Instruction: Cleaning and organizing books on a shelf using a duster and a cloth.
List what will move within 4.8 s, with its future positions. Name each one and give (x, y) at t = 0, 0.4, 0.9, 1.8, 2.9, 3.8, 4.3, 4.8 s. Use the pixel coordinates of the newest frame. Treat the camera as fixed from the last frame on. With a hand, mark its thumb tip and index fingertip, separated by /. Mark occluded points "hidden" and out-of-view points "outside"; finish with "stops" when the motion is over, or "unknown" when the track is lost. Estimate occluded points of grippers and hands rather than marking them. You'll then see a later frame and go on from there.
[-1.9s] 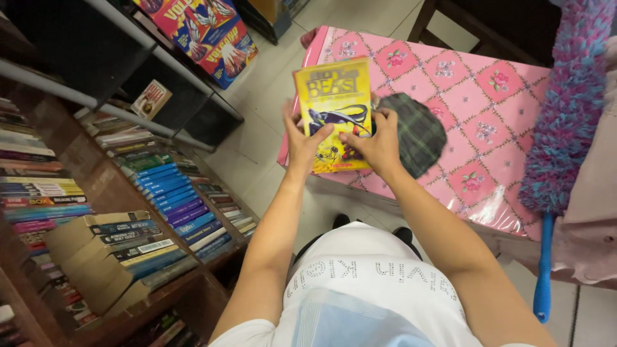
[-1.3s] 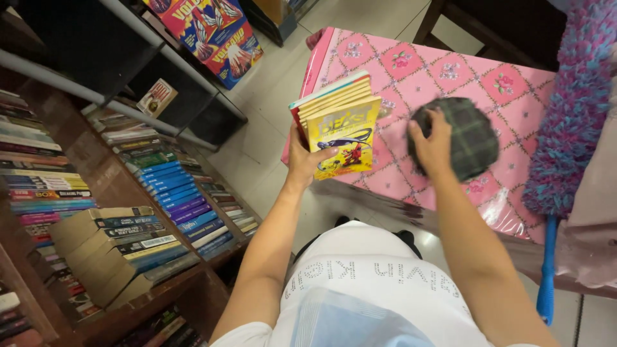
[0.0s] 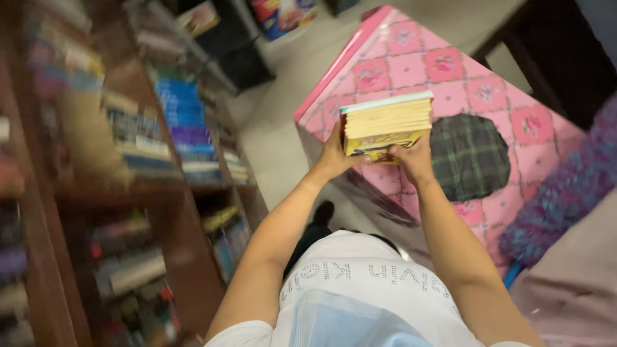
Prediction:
stack of paperbacks with yellow cover: (388, 128) (327, 198) (214, 328) outside (192, 277) (162, 263) (177, 249) (181, 247)
left hand: (369, 160)/(350, 116) (336, 216)/(318, 188) (244, 326)/(215, 305) outside/(117, 346) (219, 275)/(204, 275) (186, 240)/(184, 260) (216, 239)/(206, 234) (219, 234)/(211, 233)
right hand: (386, 150)/(424, 106) (356, 188)/(365, 153) (276, 270)/(262, 267) (225, 328)/(215, 305) (242, 249)/(233, 228) (216, 248)/(199, 235) (196, 245)/(189, 230) (204, 234)/(202, 226)

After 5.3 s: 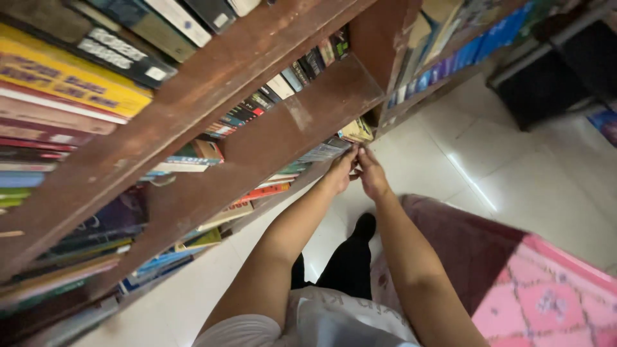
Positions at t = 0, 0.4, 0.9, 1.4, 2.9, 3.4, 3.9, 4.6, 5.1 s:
round dark green plaid cloth: outside outside outside outside (495, 205) (422, 94) (408, 81) (458, 59) (480, 15)
purple and blue fluffy duster with blue handle: outside outside outside outside (590, 279) (500, 146) outside outside outside
left hand: (358, 148)/(363, 150) (389, 164)/(398, 168) (440, 211)/(435, 183) (562, 306)/(587, 295) (467, 191)/(468, 195) (398, 96)/(403, 78) (378, 95)/(385, 84) (416, 63)/(426, 57) (443, 20)/(446, 24)
right hand: (362, 151)/(357, 144) (400, 183)/(397, 168) outside (528, 346)/outside (433, 270)/(455, 256) (389, 218)/(396, 203) (499, 100)/(496, 93) (478, 90)/(497, 74) (484, 91)/(508, 73)

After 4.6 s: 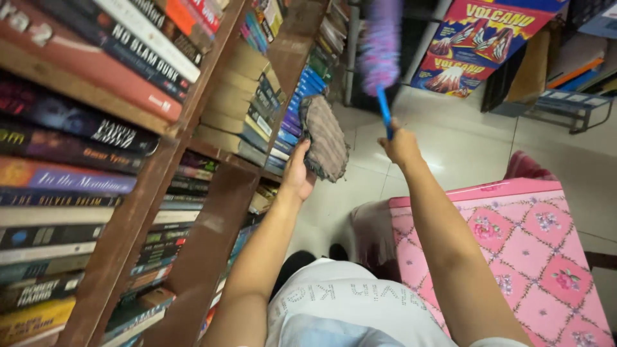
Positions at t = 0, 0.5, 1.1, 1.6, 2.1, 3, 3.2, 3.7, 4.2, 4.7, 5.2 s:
round dark green plaid cloth: (325, 137) (342, 90) (268, 65) (276, 54) (286, 77) (321, 125) (320, 138) (326, 145) (324, 150) (325, 142) (321, 137)
purple and blue fluffy duster with blue handle: (382, 53) (395, 36) (333, 26) outside outside (357, 107) (360, 115) (357, 112) (371, 104) (406, 106) (394, 112)
left hand: (306, 141)/(316, 132) (326, 98)/(333, 98) (297, 83)/(279, 68) (301, 79)/(287, 63) (298, 102)/(294, 87) (326, 151)/(324, 137) (324, 163)/(322, 150) (331, 166)/(328, 156) (328, 170)/(325, 162) (328, 164)/(325, 157) (323, 159)/(321, 151)
right hand: (385, 136)/(395, 120) (390, 135)/(404, 116) (360, 139)/(366, 124) (385, 88)/(396, 76) (403, 80)/(413, 64) (326, 215)/(330, 215) (332, 221)/(336, 222) (341, 208)/(348, 202) (336, 188)/(349, 173) (350, 179)/(367, 171) (350, 188)/(367, 175)

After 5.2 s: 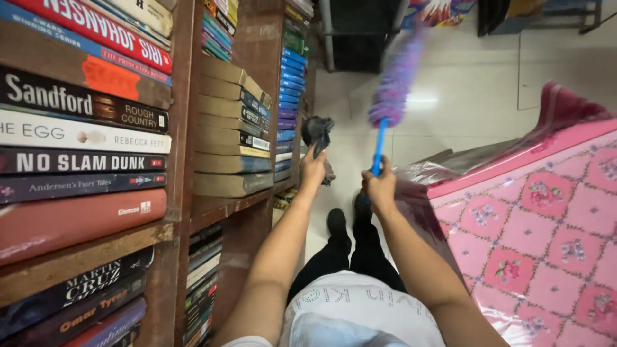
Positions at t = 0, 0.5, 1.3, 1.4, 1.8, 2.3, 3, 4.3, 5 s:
purple and blue fluffy duster with blue handle: (397, 82) (387, 87) (328, 130) (350, 112) (341, 100) (333, 91) (325, 131) (380, 60) (383, 51)
right hand: (362, 173)/(377, 153) (365, 182)/(376, 158) (339, 202)/(345, 184) (348, 195)/(358, 174) (364, 186)/(360, 169) (370, 177)/(371, 153) (356, 193)/(358, 174) (422, 122)/(422, 110) (419, 121)/(421, 109)

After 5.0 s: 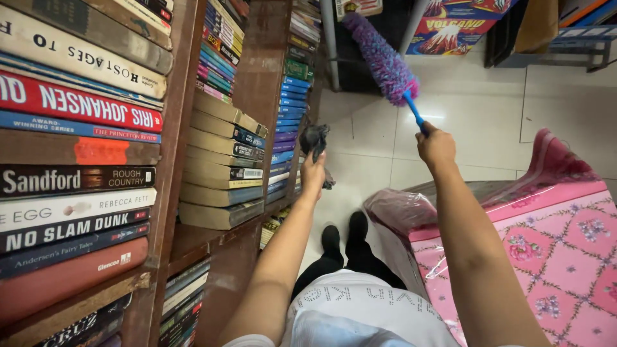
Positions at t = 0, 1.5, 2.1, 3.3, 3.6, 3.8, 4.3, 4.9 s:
purple and blue fluffy duster with blue handle: (386, 66) (436, 65) (353, 97) (432, 99) (442, 96) (442, 96) (392, 121) (474, 96)
right hand: (419, 136)/(422, 124) (475, 140)/(487, 129) (394, 166)/(393, 163) (479, 171)/(489, 160) (473, 165)/(480, 153) (478, 163)/(483, 148) (481, 194)/(496, 176) (579, 264)/(599, 250)

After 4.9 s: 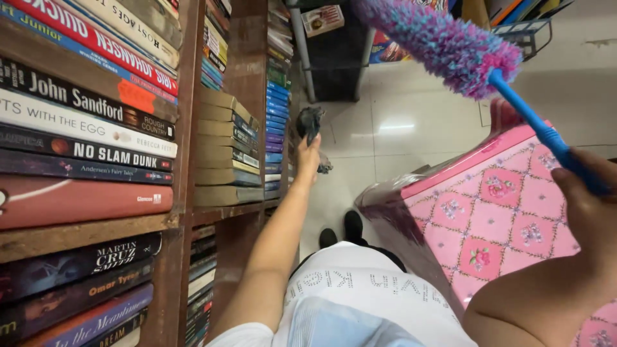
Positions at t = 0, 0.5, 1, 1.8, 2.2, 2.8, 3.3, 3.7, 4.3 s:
round dark green plaid cloth: (309, 125) (315, 127) (307, 128) (354, 95) (354, 95) (361, 82) (352, 78) (337, 80) (518, 223)
purple and blue fluffy duster with blue handle: (448, 46) (386, 34) (447, 37) (456, 23) (400, 7) (386, 25) (387, 32) (362, 34) outside
left hand: (318, 136)/(321, 135) (324, 136)/(323, 131) (315, 136)/(313, 131) (357, 105)/(360, 108) (357, 105)/(360, 104) (359, 91)/(364, 94) (359, 87)/(362, 85) (353, 92)/(355, 89) (522, 268)/(538, 239)
right hand: (555, 170)/(568, 155) (408, 127)/(413, 115) (519, 130)/(531, 120) (520, 136)/(531, 125) (424, 95)/(432, 87) (399, 163)/(403, 152) (388, 171)/(393, 155) (395, 182)/(402, 164) outside

